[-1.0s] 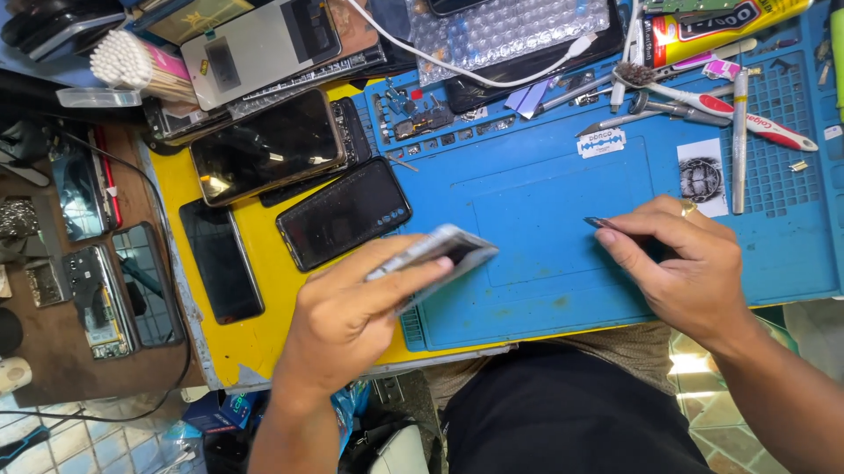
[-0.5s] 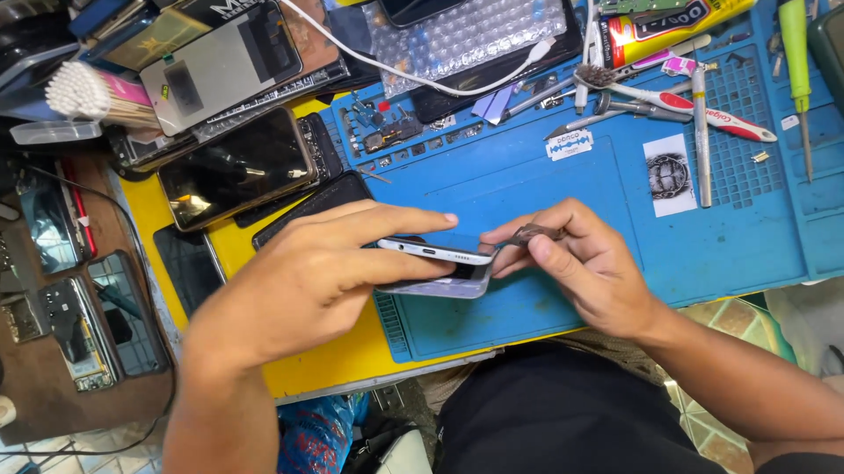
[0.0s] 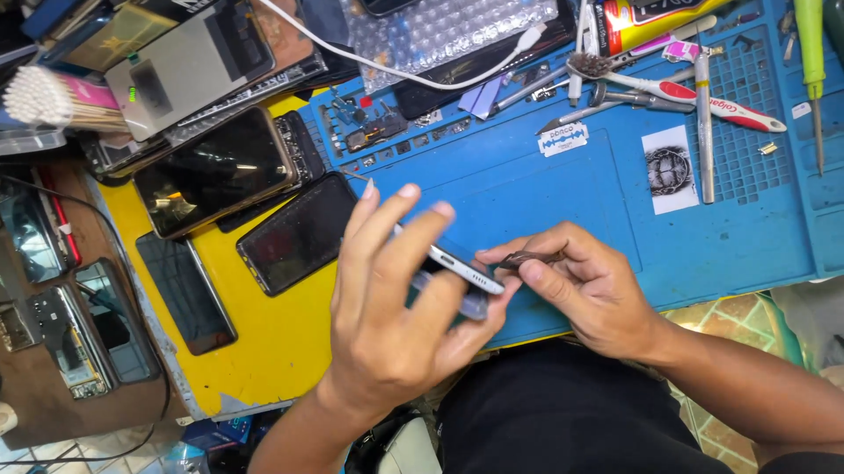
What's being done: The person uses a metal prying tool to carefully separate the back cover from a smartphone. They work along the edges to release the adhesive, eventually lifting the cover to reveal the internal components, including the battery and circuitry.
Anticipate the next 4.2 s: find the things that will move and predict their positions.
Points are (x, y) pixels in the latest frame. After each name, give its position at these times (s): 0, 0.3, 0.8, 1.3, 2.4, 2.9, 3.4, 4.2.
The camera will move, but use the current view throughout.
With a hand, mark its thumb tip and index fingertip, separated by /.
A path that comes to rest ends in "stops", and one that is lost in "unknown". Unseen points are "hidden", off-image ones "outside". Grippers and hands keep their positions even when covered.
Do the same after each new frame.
white smartphone body: (448, 263) (459, 255) (459, 249) (406, 239) (439, 338) (447, 332) (437, 325) (400, 322)
grey phone back cover: (459, 300) (456, 288) (452, 266) (447, 243) (493, 270) (511, 272) (531, 236) (543, 201)
thin metal prying blade: (520, 261) (519, 259) (519, 257) hidden (531, 226) (531, 226) hidden hidden
left hand: (510, 289)/(447, 292) (497, 293)/(478, 293) (476, 291)/(466, 308) (459, 272)/(444, 203) (497, 343)/(424, 292) (507, 338)/(429, 302) (496, 340)/(419, 303) (445, 328)/(380, 292)
right hand: (529, 272)/(515, 264) (535, 275)/(527, 249) (528, 269)/(526, 253) (485, 313)/(488, 204) (473, 274)/(445, 228) (474, 260)/(463, 257) (489, 258)/(480, 220) (493, 234)/(490, 236)

